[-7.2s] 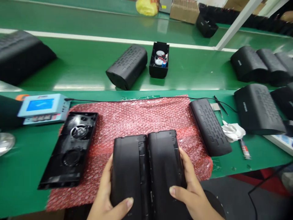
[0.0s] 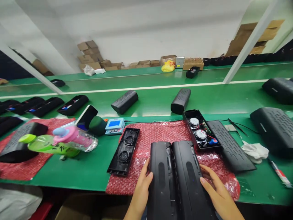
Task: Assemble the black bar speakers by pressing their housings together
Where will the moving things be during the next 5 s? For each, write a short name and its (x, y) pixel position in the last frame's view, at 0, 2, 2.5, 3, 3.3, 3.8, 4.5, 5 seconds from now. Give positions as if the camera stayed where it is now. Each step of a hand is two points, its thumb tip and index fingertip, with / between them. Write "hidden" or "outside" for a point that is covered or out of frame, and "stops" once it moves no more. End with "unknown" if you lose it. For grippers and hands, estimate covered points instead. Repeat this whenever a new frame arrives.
black bar speaker: (162, 180) hidden hidden (140, 179) (148, 161) (148, 166) (149, 174) (150, 177)
black bar speaker: (191, 180) hidden hidden (191, 180) (189, 178) (188, 176) (189, 177) (184, 176)

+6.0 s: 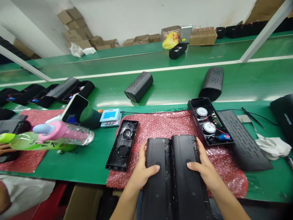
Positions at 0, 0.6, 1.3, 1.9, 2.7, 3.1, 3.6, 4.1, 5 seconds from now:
black bar speaker: (158, 178) (158, 180) (158, 181) (158, 182) (159, 173) (159, 173) (159, 175) stops
left hand: (158, 165)/(146, 142) (158, 163)/(147, 142) (159, 173)/(146, 147) (159, 178)/(144, 151) (159, 180)/(145, 153) (159, 179)/(145, 153) stops
right hand: (189, 161)/(196, 139) (188, 173)/(197, 142) (189, 175)/(198, 144) (191, 179)/(199, 149) (192, 179)/(200, 152) (192, 178)/(200, 151) stops

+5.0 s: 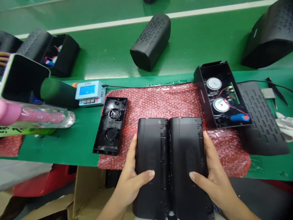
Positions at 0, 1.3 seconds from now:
right hand: (192, 166)/(206, 135) (179, 188)/(175, 161)

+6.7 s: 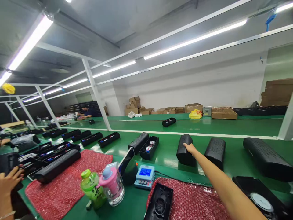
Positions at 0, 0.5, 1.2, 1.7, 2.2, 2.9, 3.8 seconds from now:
open speaker housing with drivers and wires: (263, 199) outside outside outside outside outside outside
black cover panel with two round grilles: (159, 204) (159, 204) (159, 204) outside outside outside outside

